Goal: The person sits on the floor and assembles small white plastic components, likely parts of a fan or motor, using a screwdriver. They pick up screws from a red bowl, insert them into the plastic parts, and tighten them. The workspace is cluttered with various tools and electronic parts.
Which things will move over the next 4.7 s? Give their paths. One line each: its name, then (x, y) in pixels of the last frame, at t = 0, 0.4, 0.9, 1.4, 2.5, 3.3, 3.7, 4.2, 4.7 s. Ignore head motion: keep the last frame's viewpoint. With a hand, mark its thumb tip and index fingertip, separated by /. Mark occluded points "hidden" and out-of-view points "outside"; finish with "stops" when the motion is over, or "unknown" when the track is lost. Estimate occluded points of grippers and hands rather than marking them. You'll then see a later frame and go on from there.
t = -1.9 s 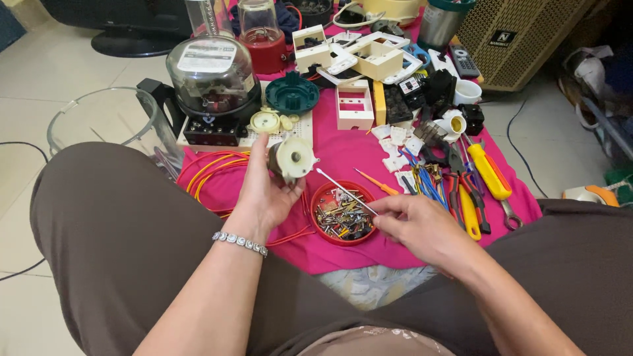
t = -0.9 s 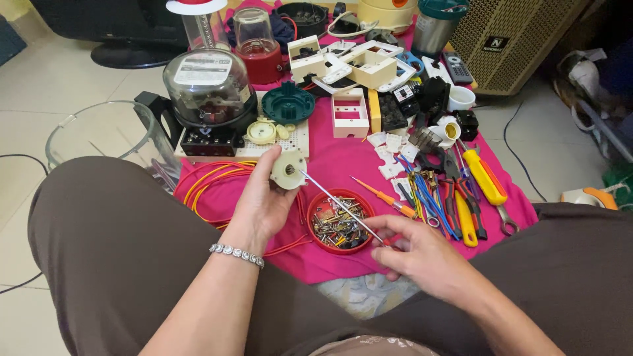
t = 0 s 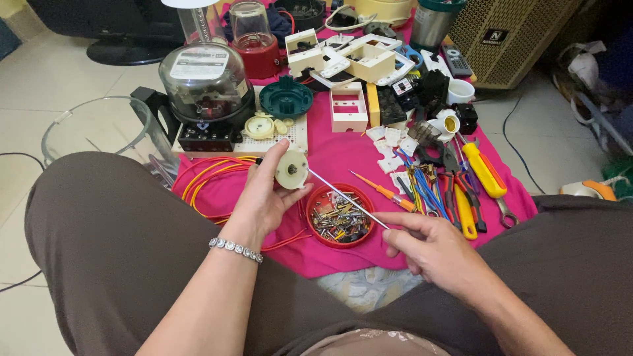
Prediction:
small metal electric motor: hidden (264, 161) (271, 156) (278, 158) (286, 166) (291, 168) stops
round white plastic motor cover: (292, 169) (294, 171) (297, 169) (300, 172) (307, 183) (312, 186) stops
long red-handled screwdriver: (387, 227) (383, 226) (383, 236) (380, 240) (391, 236) (384, 238) (381, 237) (375, 231) (373, 232)
left hand: (283, 143)/(283, 157) (290, 149)/(279, 154) (293, 147)/(279, 140) (298, 152)/(279, 141) (304, 159)/(289, 152) (314, 165)/(291, 155) (316, 165)/(292, 154) (314, 164)/(293, 154) (322, 162)/(291, 155)
right hand: (390, 234)/(378, 220) (385, 234)/(372, 221) (397, 226)/(360, 222) (388, 231)/(360, 223) (400, 237)/(392, 257) (390, 240)/(379, 245) (383, 234)/(373, 247) (379, 232)/(368, 240) (376, 239)/(371, 233)

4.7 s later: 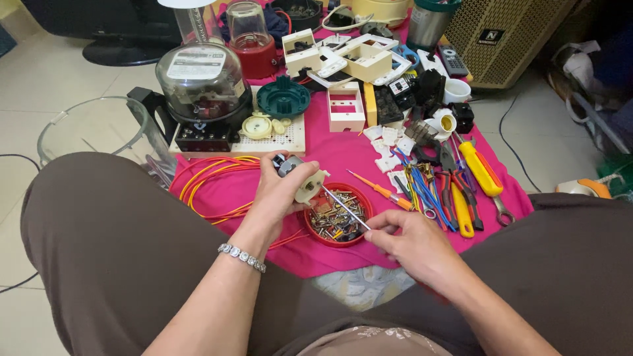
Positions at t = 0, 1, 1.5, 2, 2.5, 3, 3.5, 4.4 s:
small metal electric motor: (289, 167) (287, 167) (287, 167) (281, 164) (278, 163) (276, 164) (273, 164) (282, 170)
round white plastic motor cover: (310, 186) (309, 186) (310, 183) (305, 179) (302, 178) (301, 179) (298, 180) hidden
left hand: (320, 161)/(288, 154) (320, 161)/(285, 153) (318, 162)/(281, 151) (313, 156)/(275, 150) (308, 154)/(271, 151) (307, 155)/(271, 152) (302, 154)/(269, 154) (307, 187)/(278, 152)

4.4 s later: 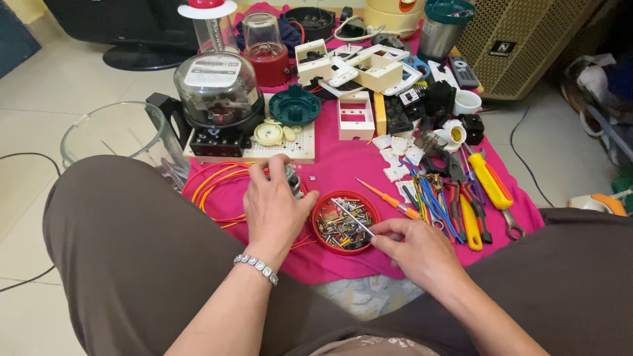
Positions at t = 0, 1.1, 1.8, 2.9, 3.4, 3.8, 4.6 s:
small metal electric motor: (291, 180) hidden (284, 176) (277, 167) (273, 166) (256, 173) (262, 171)
round white plastic motor cover: hidden hidden hidden (306, 167) (330, 171) (348, 155) (297, 148)
long red-handled screwdriver: (374, 235) (399, 220) (389, 216) hidden hidden (381, 215) hidden
left hand: (315, 197)/(288, 162) (322, 194)/(325, 189) (303, 192)/(277, 165) (293, 148)/(278, 152) (284, 145)/(276, 155) (225, 148)/(258, 171) (232, 145)/(265, 169)
right hand: (379, 245)/(373, 239) (402, 221)/(389, 210) (390, 206)/(382, 194) (310, 166)/(314, 174) (334, 173)/(340, 173) (351, 167)/(355, 161) (314, 164)/(311, 147)

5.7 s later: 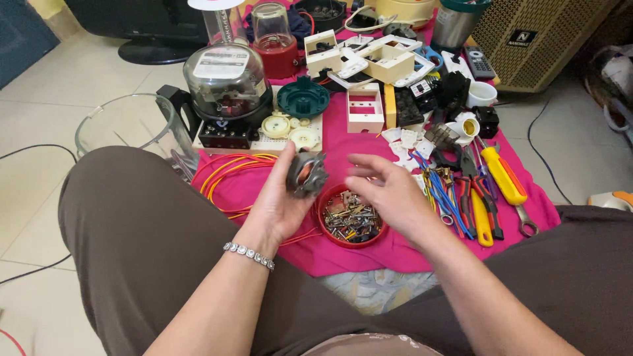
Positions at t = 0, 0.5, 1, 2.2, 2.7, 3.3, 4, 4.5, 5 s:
long red-handled screwdriver: hidden (406, 218) (394, 229) (393, 195) (392, 198) (395, 203) (377, 232) (371, 233) (362, 237)
left hand: (287, 141)/(306, 151) (284, 144)/(294, 165) (286, 151)/(301, 159) (274, 143)/(283, 158) (283, 145)/(288, 158) (291, 144)/(286, 157) (288, 151)/(292, 154) (292, 150)/(292, 152) (294, 149)/(292, 148)
right hand: (347, 183)/(352, 157) (402, 231)/(406, 217) (399, 248)/(387, 228) (380, 211)/(381, 200) (372, 212)/(380, 199) (392, 218)/(389, 206) (376, 244)/(366, 226) (381, 234)/(358, 224) (368, 244)/(351, 225)

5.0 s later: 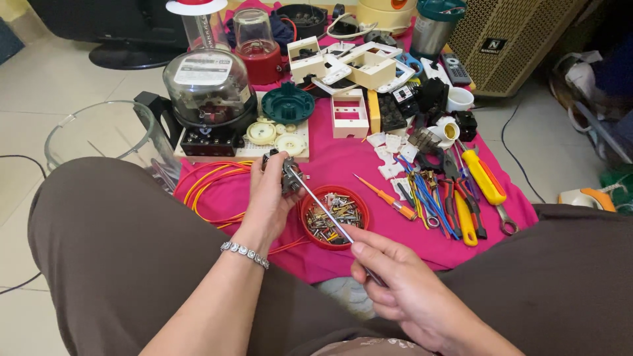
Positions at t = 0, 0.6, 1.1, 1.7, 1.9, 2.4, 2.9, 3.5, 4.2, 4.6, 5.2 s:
long red-handled screwdriver: (352, 242) (353, 244) (358, 239) (365, 239) (373, 233) (375, 241) (373, 240) (372, 237) (370, 236) (369, 239) (361, 242)
left hand: (282, 154)/(280, 153) (280, 152)/(280, 153) (277, 148)/(269, 146) (269, 153)/(275, 143) (271, 148)/(279, 144) (277, 148)/(283, 147) (274, 150)/(280, 149) (299, 159)/(277, 147) (293, 165)/(273, 143) stops
right hand: (359, 249)/(341, 230) (352, 256)/(340, 230) (363, 248)/(350, 234) (365, 256)/(355, 224) (370, 245)/(366, 220) (388, 241)/(366, 232) (383, 246)/(364, 232) (382, 243)/(366, 229) (370, 252)/(369, 230) (367, 259)/(362, 230) (376, 243)/(354, 239)

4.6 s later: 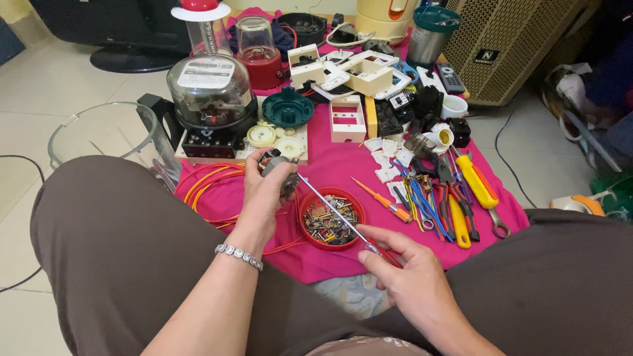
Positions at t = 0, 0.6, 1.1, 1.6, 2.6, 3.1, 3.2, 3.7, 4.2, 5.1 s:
right hand: (364, 260)/(359, 232) (372, 245)/(351, 240) (372, 248)/(350, 242) (374, 247)/(354, 239) (361, 262)/(353, 234) (365, 259)/(357, 234) (362, 259)/(356, 234) (363, 249)/(350, 238) (363, 249)/(348, 240) (360, 249)/(341, 238)

